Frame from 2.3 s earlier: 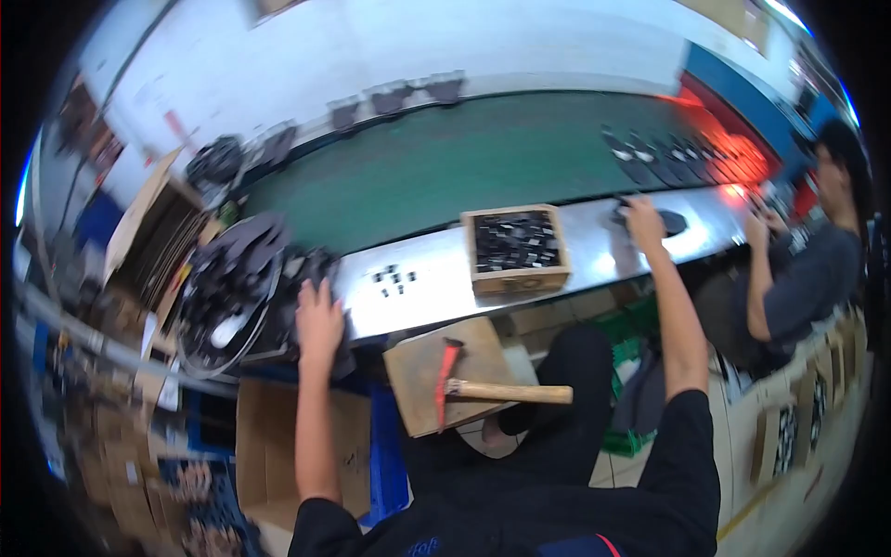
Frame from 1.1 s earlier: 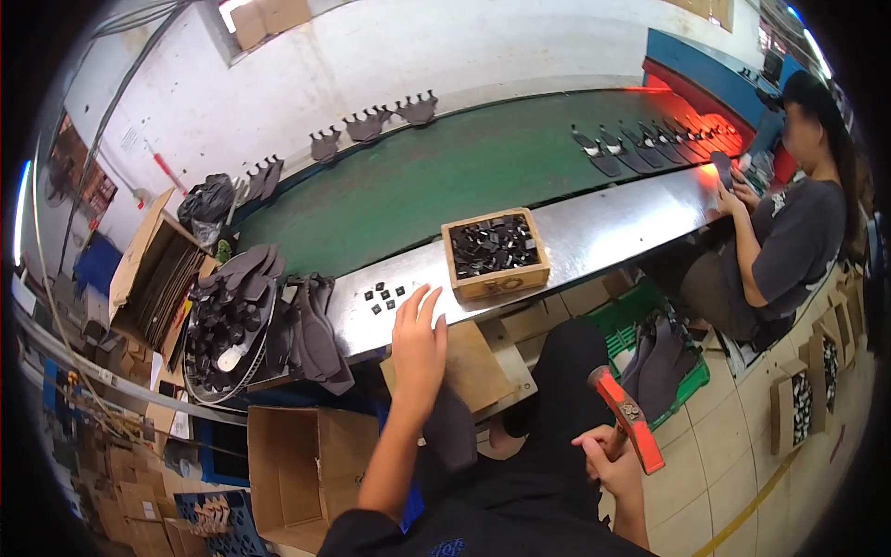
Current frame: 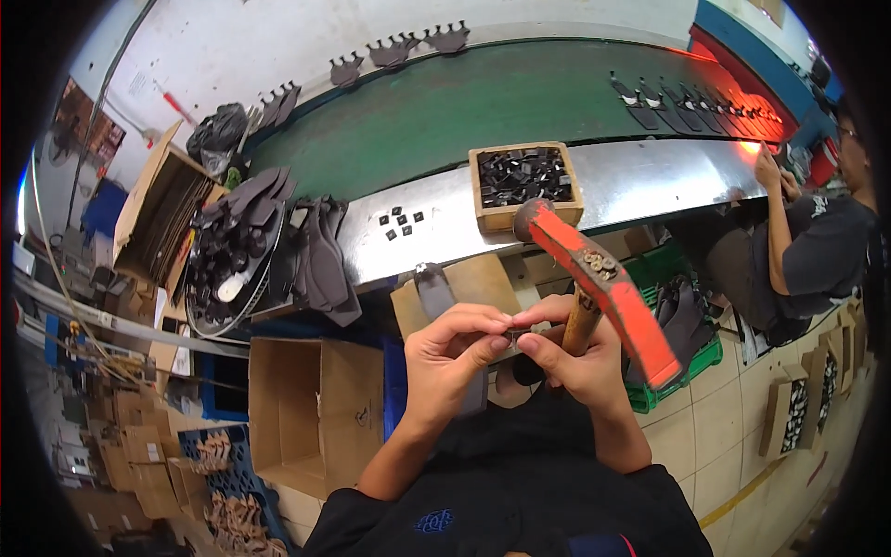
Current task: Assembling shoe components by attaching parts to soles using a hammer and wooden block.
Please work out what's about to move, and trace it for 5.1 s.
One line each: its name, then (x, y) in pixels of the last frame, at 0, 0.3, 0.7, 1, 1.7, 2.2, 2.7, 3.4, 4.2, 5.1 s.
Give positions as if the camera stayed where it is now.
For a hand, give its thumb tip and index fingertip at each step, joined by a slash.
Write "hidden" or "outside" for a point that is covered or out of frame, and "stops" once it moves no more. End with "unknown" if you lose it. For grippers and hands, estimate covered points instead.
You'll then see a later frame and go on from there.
red-headed hammer with wooden handle: (590, 295) (537, 280) (498, 240) (473, 259) (465, 277) (483, 303) (534, 303) (511, 279) (469, 334) (558, 292)
dark grey heeled shoe sole: (448, 327) (448, 342) (461, 360) (465, 367) (463, 372) (468, 370) (468, 365) (465, 374) (465, 499) (479, 346)
small black heel tip: (511, 336) (472, 318) (452, 284) (450, 295) hidden hidden (453, 296) (462, 332) (529, 459) (435, 283)
left hand: (501, 342)/(498, 319) (435, 279)/(407, 257) (458, 301)/(446, 286) (459, 305)/(446, 292) (457, 304)/(448, 281) (461, 309)/(455, 292) (468, 323)/(410, 261) (457, 341)/(459, 323) (512, 476)/(525, 507) (440, 287)/(437, 277)
right hand: (523, 342)/(521, 311) (483, 327)/(483, 316) (461, 285)/(463, 281) (456, 293)/(458, 280) (456, 300)/(453, 285) (487, 350)/(474, 296) (511, 372)/(498, 306) (515, 319)/(503, 276) (535, 470)/(516, 444) (554, 342)/(551, 315)

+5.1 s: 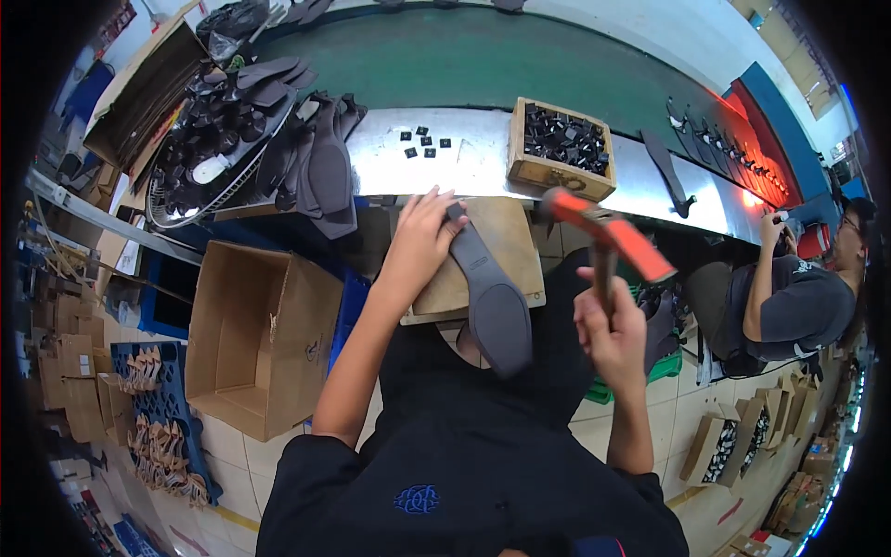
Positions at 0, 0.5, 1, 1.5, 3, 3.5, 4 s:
red-headed hammer with wooden handle: (604, 251) (520, 236) (736, 244) (520, 235) (535, 282) (535, 282) (498, 263)
dark grey heeled shoe sole: (490, 290) (507, 290) (519, 290) (509, 388) hidden hidden (330, 165)
dark grey heeled shoe sole: (665, 170) (665, 170) (665, 170) (665, 170) (690, 175) (788, 122) (395, 265)
small black heel tip: (455, 212) (465, 213) (475, 214) (520, 325) hidden hidden hidden
left hand: (461, 217)/(457, 206) (480, 261)/(454, 194) (481, 259)/(458, 192) (515, 348)/(527, 337) (506, 277)/(508, 235) (586, 170)/(573, 59) (347, 221)/(307, 181)
right hand: (579, 301)/(578, 274) (522, 275)/(527, 272) (679, 289)/(643, 285) (538, 266)/(542, 228) (674, 204)/(687, 214) (679, 115)/(695, 113) (474, 273)/(501, 236)

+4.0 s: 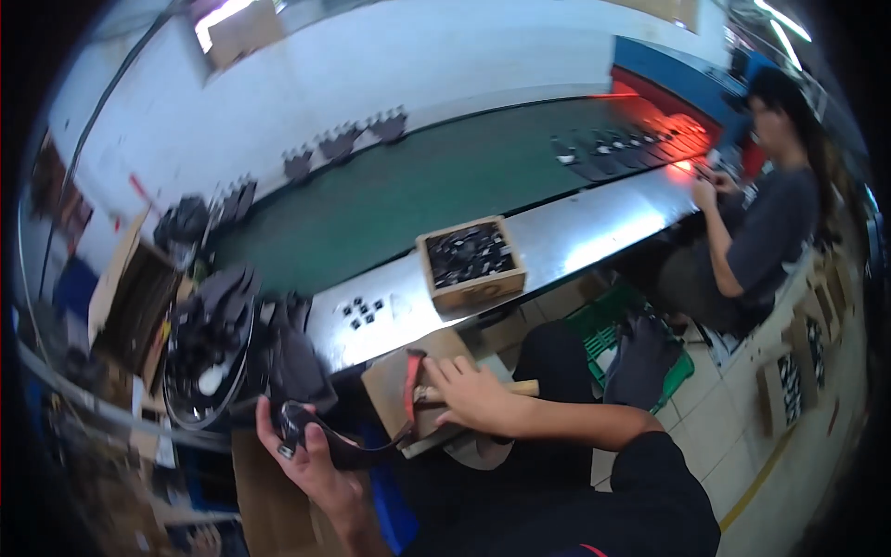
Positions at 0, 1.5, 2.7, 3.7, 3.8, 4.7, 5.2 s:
red-headed hammer with wooden handle: (445, 394) (628, 411) (410, 341) (419, 342) (421, 339) (413, 351) (423, 374)
dark grey heeled shoe sole: (338, 446) (450, 451) (451, 424) stops
small black heel tip: hidden (468, 269) (400, 366) (405, 362) (407, 362) (409, 365) hidden
left hand: (302, 424)/(270, 402) (468, 273)/(470, 264) (418, 376)/(406, 364) (420, 377)/(411, 364) stops
right hand: (432, 410)/(438, 372) (603, 420)/(598, 403) (407, 362)/(405, 353) (429, 366)/(418, 356) (426, 366)/(418, 354) (427, 362)/(418, 347) (449, 404)/(425, 363)

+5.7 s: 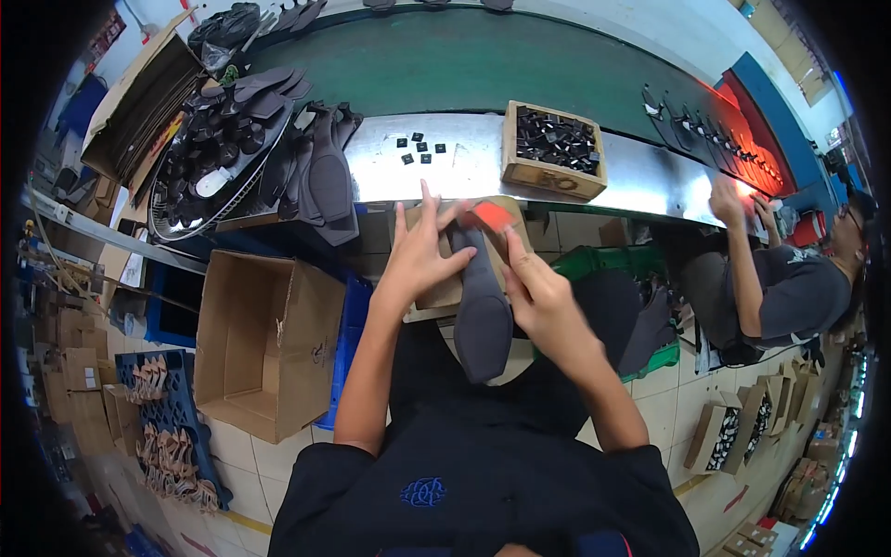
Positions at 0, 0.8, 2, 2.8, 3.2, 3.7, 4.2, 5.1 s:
red-headed hammer with wooden handle: (501, 234) (481, 257) (488, 266) (488, 266) (518, 272) (549, 278) (621, 299) (635, 236)
dark grey heeled shoe sole: (480, 304) (502, 459) (522, 484) (326, 171) (333, 164) stops
dark grey heeled shoe sole: hidden hidden hidden (685, 161) (613, 213) (469, 313) (489, 257) (489, 257)
small black heel tip: hidden (497, 380) (565, 434) (398, 162) (352, 93) stops
left hand: (474, 257)/(426, 181) (502, 422)/(511, 409) (559, 457)/(560, 456) (338, 151)/(322, 120) (566, 262)/(571, 117) (445, 216)/(438, 215) (535, 143)/(535, 135) (534, 263)/(526, 236)
right hand: (521, 280)/(526, 233) (506, 280)/(486, 252) (574, 436)/(559, 419) (701, 179)/(705, 178) (588, 271)/(591, 258) (556, 321)/(567, 314) (597, 307)/(596, 323) (560, 264)/(559, 246)

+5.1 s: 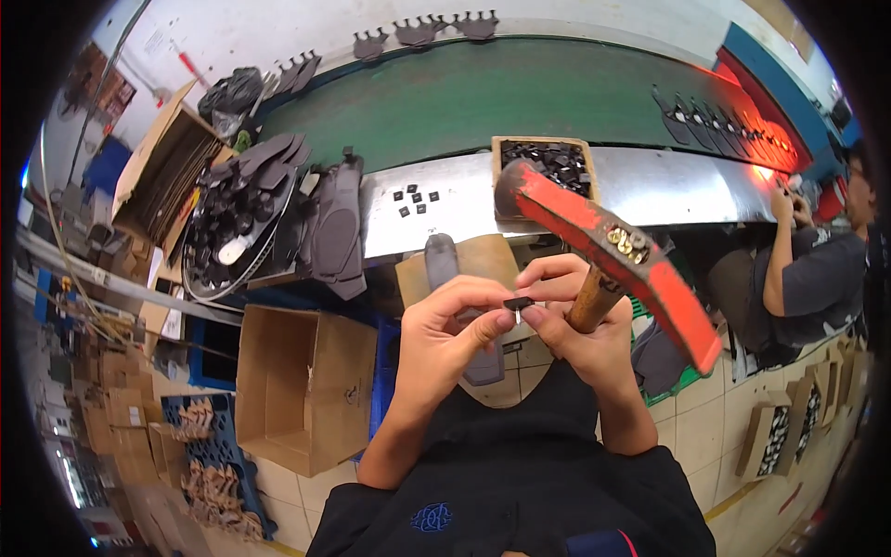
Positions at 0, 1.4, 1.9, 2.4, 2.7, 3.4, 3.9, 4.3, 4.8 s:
red-headed hammer with wooden handle: (607, 273) (447, 258) (475, 252) (478, 272) (492, 257) (501, 264) (491, 305) stops
dark grey heeled shoe sole: (457, 299) (478, 342) (474, 339) (477, 340) (478, 335) (471, 345) (476, 464) (504, 509) (515, 551)
small black heel tip: (518, 302) hidden (458, 271) (459, 266) (459, 261) (455, 272) (485, 401) (534, 458) (540, 506)
left hand: (507, 312)/(500, 285) (456, 284)/(447, 268) (459, 282)/(456, 265) (459, 278)/(456, 262) (461, 290)/(431, 240) (451, 291)/(442, 269) (485, 434)/(500, 423) (526, 488)/(551, 484) (535, 528)/(564, 517)
right hand: (526, 313)/(525, 294) (461, 278)/(458, 262) (486, 312)/(485, 263) (490, 329)/(488, 273) (508, 332)/(502, 271) (511, 323)/(507, 269) (502, 377)/(480, 358) (546, 462)/(512, 459) (558, 514)/(513, 507)

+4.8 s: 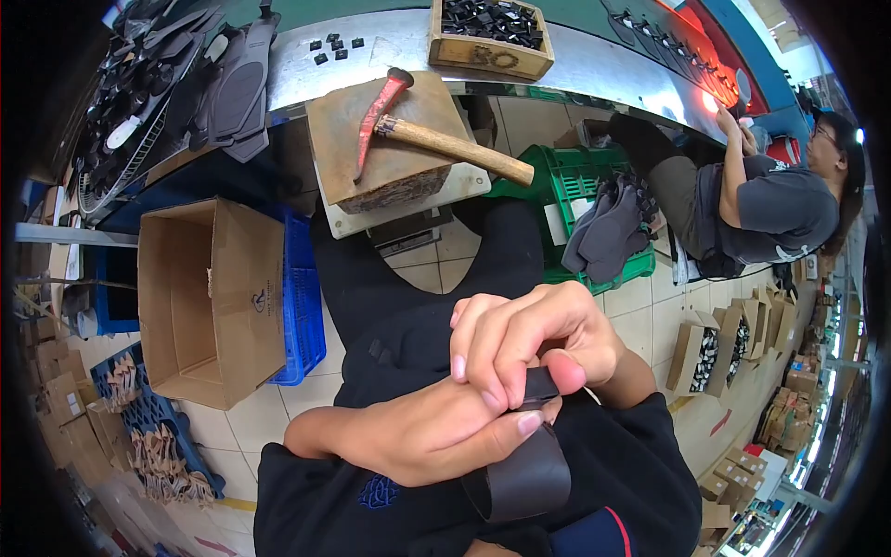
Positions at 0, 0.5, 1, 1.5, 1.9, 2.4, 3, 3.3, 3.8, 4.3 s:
red-headed hammer with wooden handle: (418, 136) (418, 136) (418, 136) (418, 136) (418, 136) (418, 136) (428, 142) (546, 155) (640, 227) (629, 203)
dark grey heeled shoe sole: (526, 462) (550, 363) (553, 244) (245, 38) (216, 57) stops
dark grey heeled shoe sole: hidden hidden hidden hidden (623, 59) (594, 32) (360, 170) (375, 181) (370, 191) (370, 191)
small black heel tip: (539, 383) (527, 293) (322, 27) outside outside (242, 5) stops
left hand: (531, 421)/(558, 404) (515, 339)/(502, 352) (464, 230)/(488, 233) (213, 78)/(204, 58) (244, 86)/(216, 77) (494, 75)/outside (343, 93)/(315, 51) (360, 77)/(332, 58) (452, 38)/(450, 37) (460, 11)/outside
right hand: (586, 384)/(497, 390) (524, 323)/(475, 286) (542, 183)/(516, 164) (617, 153)/(603, 132) (642, 101)/(650, 103) (616, 15)/(598, 17) (449, 175)/(461, 134) (533, 190)/(541, 194) (611, 217)/(605, 246) (600, 191)/(592, 214)

